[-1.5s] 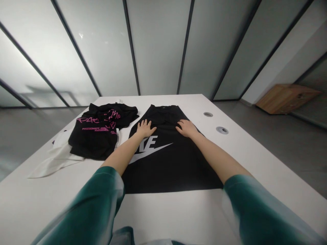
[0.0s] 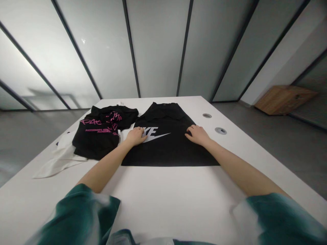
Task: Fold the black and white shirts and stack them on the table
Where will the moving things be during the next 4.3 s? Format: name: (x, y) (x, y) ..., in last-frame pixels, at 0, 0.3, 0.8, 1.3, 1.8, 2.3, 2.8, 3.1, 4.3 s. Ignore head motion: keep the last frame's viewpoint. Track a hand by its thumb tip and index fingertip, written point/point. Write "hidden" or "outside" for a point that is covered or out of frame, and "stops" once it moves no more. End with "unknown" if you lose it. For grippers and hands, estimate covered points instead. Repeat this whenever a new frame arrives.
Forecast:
black T-shirt with white Nike logo: (167, 133) (167, 130) (166, 127) (167, 125) stops
left hand: (147, 136)/(144, 134) (148, 138)/(144, 134) (149, 138)/(145, 138) (153, 147)/(151, 140) (143, 143)/(151, 137) (141, 133)/(142, 136) (149, 133)/(147, 139) (148, 130)/(146, 135) (135, 121)/(138, 124)
right hand: (185, 134)/(187, 131) (185, 137)/(185, 130) (184, 138)/(186, 135) (181, 146)/(182, 139) (181, 142)/(183, 134) (182, 141)/(185, 133) (179, 140)/(189, 131) (182, 138)/(185, 130) (205, 120)/(199, 120)

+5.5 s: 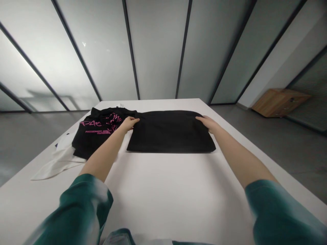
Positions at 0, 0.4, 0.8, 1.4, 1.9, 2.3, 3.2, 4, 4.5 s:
left hand: (140, 121)/(137, 119) (142, 130)/(144, 126) (139, 118)/(138, 122) (148, 125)/(143, 120) (157, 137)/(154, 133) (153, 136)/(151, 135) (157, 142)/(157, 135) (159, 140)/(159, 136) (161, 141)/(157, 137)
right hand: (195, 120)/(195, 119) (194, 128)/(193, 129) (201, 119)/(200, 123) (186, 124)/(189, 119) (176, 139)/(177, 133) (176, 141)/(174, 135) (176, 141)/(174, 139) (184, 134)/(184, 133) (182, 135)/(183, 131)

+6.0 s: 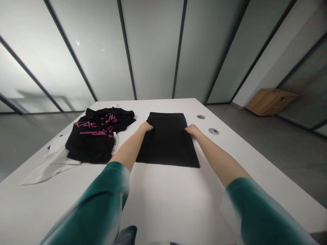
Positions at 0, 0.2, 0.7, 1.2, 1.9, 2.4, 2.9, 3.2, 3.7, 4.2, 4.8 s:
black T-shirt with white Nike logo: (168, 140) (168, 138) (166, 128) (164, 123) (162, 130) (163, 136) (162, 135) (163, 135) (162, 135) (163, 134) (156, 129)
left hand: (152, 128)/(149, 126) (152, 125)/(150, 124) (149, 107)/(149, 108) (143, 123)/(144, 122) (143, 134)/(143, 131) (141, 134)/(141, 136) (142, 135)/(141, 136) (142, 135)/(142, 136) (142, 135)/(142, 136) (154, 139)/(151, 137) (155, 141)/(151, 134)

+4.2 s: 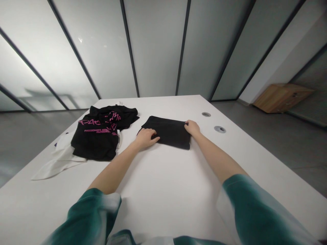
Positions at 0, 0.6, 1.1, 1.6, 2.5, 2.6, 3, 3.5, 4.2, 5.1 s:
black T-shirt with white Nike logo: (167, 131) (160, 126) (160, 124) (161, 124) (161, 124) (162, 124) (166, 125) (166, 124) (163, 125) (161, 130)
left hand: (157, 137)/(155, 135) (159, 139)/(155, 132) (157, 141)/(157, 132) (152, 138)/(156, 132) (158, 138)/(157, 133) (157, 137)/(157, 133) (160, 146)/(163, 136) (157, 138)/(160, 137) (151, 140)/(157, 132) (151, 137)/(153, 132)
right hand: (186, 126)/(184, 124) (179, 131)/(178, 130) (179, 128)/(181, 130) (180, 130)/(182, 131) (166, 140)/(164, 134) (167, 138)/(166, 134) (170, 134)/(172, 133) (167, 143)/(165, 135) (177, 131)/(175, 127) (175, 140)/(168, 132)

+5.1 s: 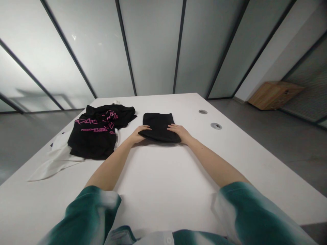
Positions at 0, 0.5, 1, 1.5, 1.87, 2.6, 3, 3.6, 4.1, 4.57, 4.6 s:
black T-shirt with white Nike logo: (159, 128) (161, 127) (162, 127) (160, 128) (160, 128) (160, 129) (160, 130) (160, 134) (173, 126) (176, 124) (178, 124)
left hand: (150, 135)/(151, 130) (149, 129)/(149, 130) (150, 131)/(152, 130) (147, 129)/(147, 130) (147, 130)/(147, 130) (153, 134)/(153, 128) (154, 134)/(151, 127) (156, 136)/(151, 127) (146, 126)/(144, 123) stops
right hand: (172, 137)/(166, 130) (174, 128)/(172, 130) (175, 129)/(171, 128) (171, 129)/(167, 126) (172, 129)/(168, 127) (168, 135)/(165, 128) (165, 136)/(164, 130) (163, 140)/(163, 129) (172, 128)/(178, 123) (171, 131)/(170, 126) (172, 131)/(172, 125)

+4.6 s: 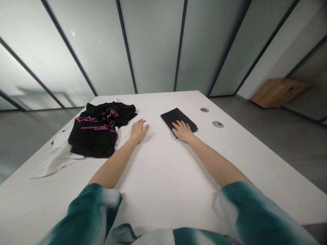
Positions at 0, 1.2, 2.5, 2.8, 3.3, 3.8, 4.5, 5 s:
black T-shirt with white Nike logo: (178, 122) (219, 117) stops
left hand: (147, 125)/(146, 122) (148, 127)/(147, 125) (149, 132)/(148, 128) (149, 132)/(148, 128) (149, 132)/(148, 128) (149, 132)/(148, 128) (148, 130)/(147, 127) (126, 121)/(124, 119)
right hand: (172, 129)/(172, 123) (210, 121)/(211, 119) (179, 129)/(178, 125) stops

